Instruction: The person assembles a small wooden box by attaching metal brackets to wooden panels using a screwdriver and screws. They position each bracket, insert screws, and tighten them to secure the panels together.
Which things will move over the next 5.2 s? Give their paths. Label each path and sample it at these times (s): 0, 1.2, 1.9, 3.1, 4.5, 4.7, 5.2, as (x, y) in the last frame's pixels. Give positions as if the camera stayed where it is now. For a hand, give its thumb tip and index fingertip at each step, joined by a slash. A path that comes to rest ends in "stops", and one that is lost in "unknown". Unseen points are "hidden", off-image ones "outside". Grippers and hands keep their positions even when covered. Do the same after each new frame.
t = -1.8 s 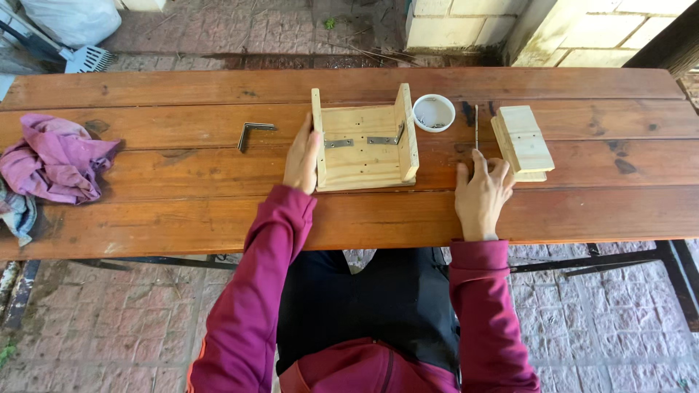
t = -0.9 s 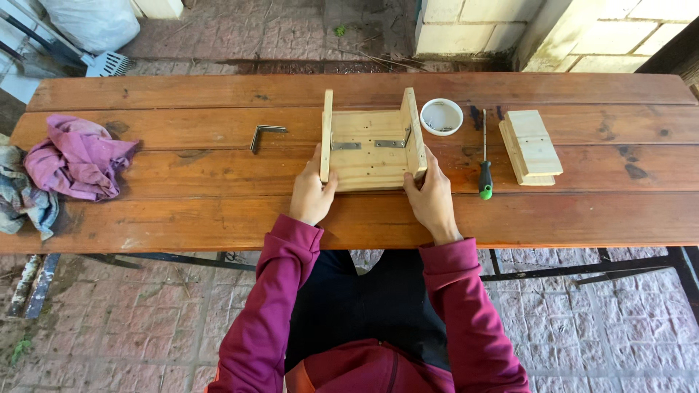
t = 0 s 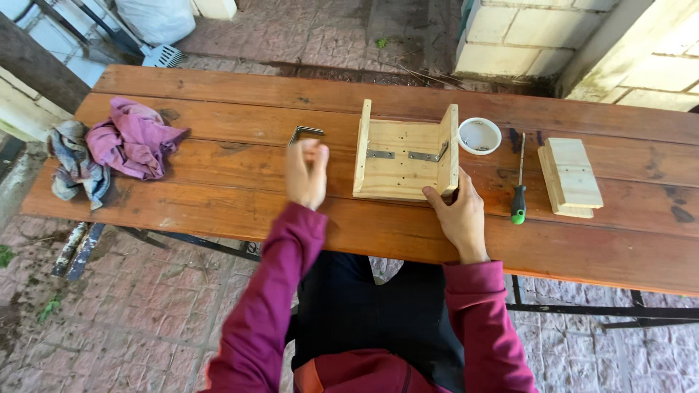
partly assembled wooden box: (406, 156) (406, 156) (406, 156) (406, 156) (409, 149) (411, 135) (410, 132)
small wooden panel: (575, 172) (575, 172) (575, 172) (587, 162) (383, 201) (384, 181) (373, 186)
metal L-bracket: (299, 130) (418, 190) (415, 178) (425, 178) (432, 157) stops
left hand: (324, 148)/(316, 141) (395, 193)/(400, 185) (390, 187)/(400, 160) (424, 193)/(422, 163) (373, 178)/(361, 152) (376, 157)/(365, 134) (372, 161)/(361, 144)
right hand: (424, 187)/(454, 165) (429, 185)/(452, 164) (431, 188)/(455, 168) (560, 184)/(608, 180) (446, 181)/(452, 176) (449, 163)/(458, 151) (442, 175)/(442, 176)

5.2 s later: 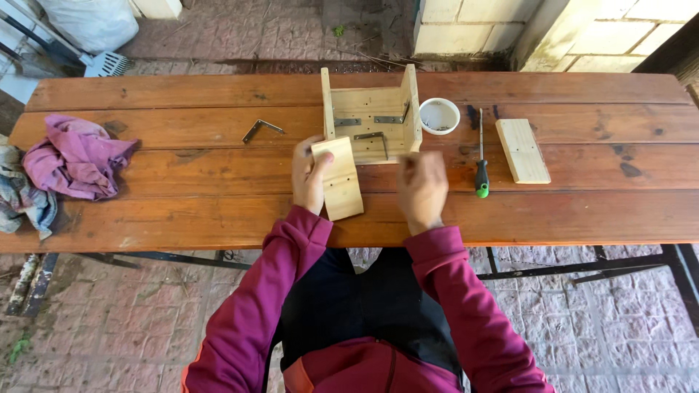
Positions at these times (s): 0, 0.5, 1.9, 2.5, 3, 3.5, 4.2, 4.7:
small wooden panel: (339, 178) (355, 187) (377, 194) (377, 196) (377, 195) (376, 198) stops
metal L-bracket: (380, 135) (401, 133) (368, 180) stops
left hand: (333, 153)/(321, 137) (345, 180)/(319, 160) (381, 174)/(372, 171) (381, 181)/(373, 174) (380, 175)/(374, 174) (381, 174)/(377, 176) (368, 178)/(380, 172) (368, 178)/(379, 173)
right hand: (405, 159)/(405, 161) (405, 155)/(409, 159) (435, 120)/(433, 117) (430, 123)/(433, 124) (460, 130)/(464, 114) (379, 180)/(378, 176) (374, 184)/(374, 177) (371, 188)/(374, 177)

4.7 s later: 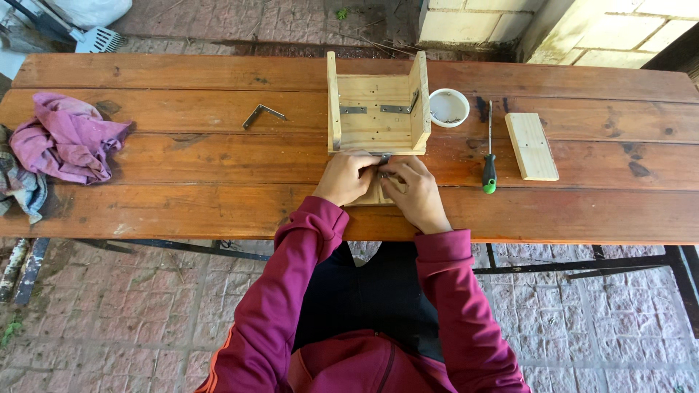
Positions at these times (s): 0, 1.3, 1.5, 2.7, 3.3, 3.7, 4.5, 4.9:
black and green screwdriver: (489, 154) (454, 164) (443, 162) (391, 152) (387, 157) (386, 164) stops
left hand: (374, 169)/(386, 164) (384, 194)/(384, 174) (386, 193)/(385, 172) (388, 201)/(384, 173) stops
right hand: (378, 179)/(382, 168) (476, 176)/(466, 157) (470, 167)/(455, 157) (385, 132)/(401, 125) (402, 121)/(397, 124) (390, 123)/(392, 126) (407, 123)/(408, 135) (401, 125)/(398, 131)

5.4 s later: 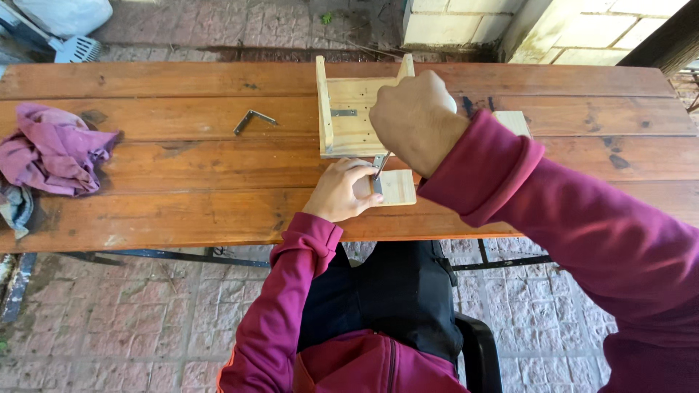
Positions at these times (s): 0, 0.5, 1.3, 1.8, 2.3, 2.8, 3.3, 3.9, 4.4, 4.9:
black and green screwdriver: (386, 159) (395, 165) (385, 168) (377, 162) (384, 157) (370, 170) (386, 164) (375, 161) (459, 141) (509, 167)
left hand: (382, 198)/(379, 173) (371, 190)/(376, 174) stops
right hand: (401, 124)/(402, 132) (404, 133)/(403, 135) (385, 123)/(389, 137) (402, 129)/(394, 141) (373, 146)/(384, 126) (378, 130)/(382, 139) (383, 153)/(382, 126) (373, 118)/(376, 128) (448, 144)/(460, 146) (480, 177)/(490, 167)

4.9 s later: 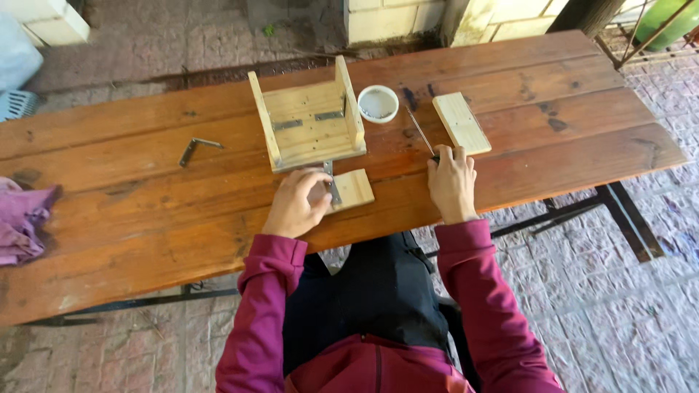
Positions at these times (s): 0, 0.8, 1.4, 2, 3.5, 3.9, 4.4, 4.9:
black and green screwdriver: (433, 154) (382, 161) (382, 161) (382, 161) (382, 161) (442, 149) (343, 180) (318, 176)
right hand: (430, 164)/(438, 152) (371, 108)/(376, 109) (332, 195)/(332, 188) (329, 203)/(334, 195) (380, 168)/(412, 156) (470, 160)/(473, 143) (373, 174)/(374, 170) (335, 176)/(323, 146)

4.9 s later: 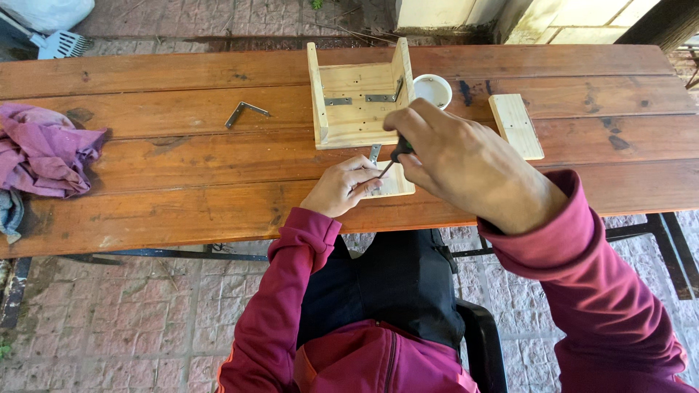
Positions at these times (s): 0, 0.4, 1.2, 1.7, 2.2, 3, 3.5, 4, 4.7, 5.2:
black and green screwdriver: (396, 155) (389, 151) (381, 156) (380, 150) (383, 150) (390, 148) (395, 138) (391, 143) (388, 152) (381, 163)
left hand: (380, 183)/(385, 174) (377, 179)/(383, 178) (380, 179)/(383, 177) (380, 178)/(380, 179) (382, 179)/(387, 178) (385, 178)/(393, 173) (389, 169)/(394, 167) (388, 172)/(392, 173) stops
right hand: (398, 159)/(393, 126) (394, 148)/(383, 138) (383, 132)/(366, 125) (369, 142)/(382, 117) (347, 128)/(400, 120) (368, 137)/(409, 112) (405, 127)/(397, 110) (395, 125)/(395, 121) (396, 120)/(397, 129) (375, 126)/(383, 134)

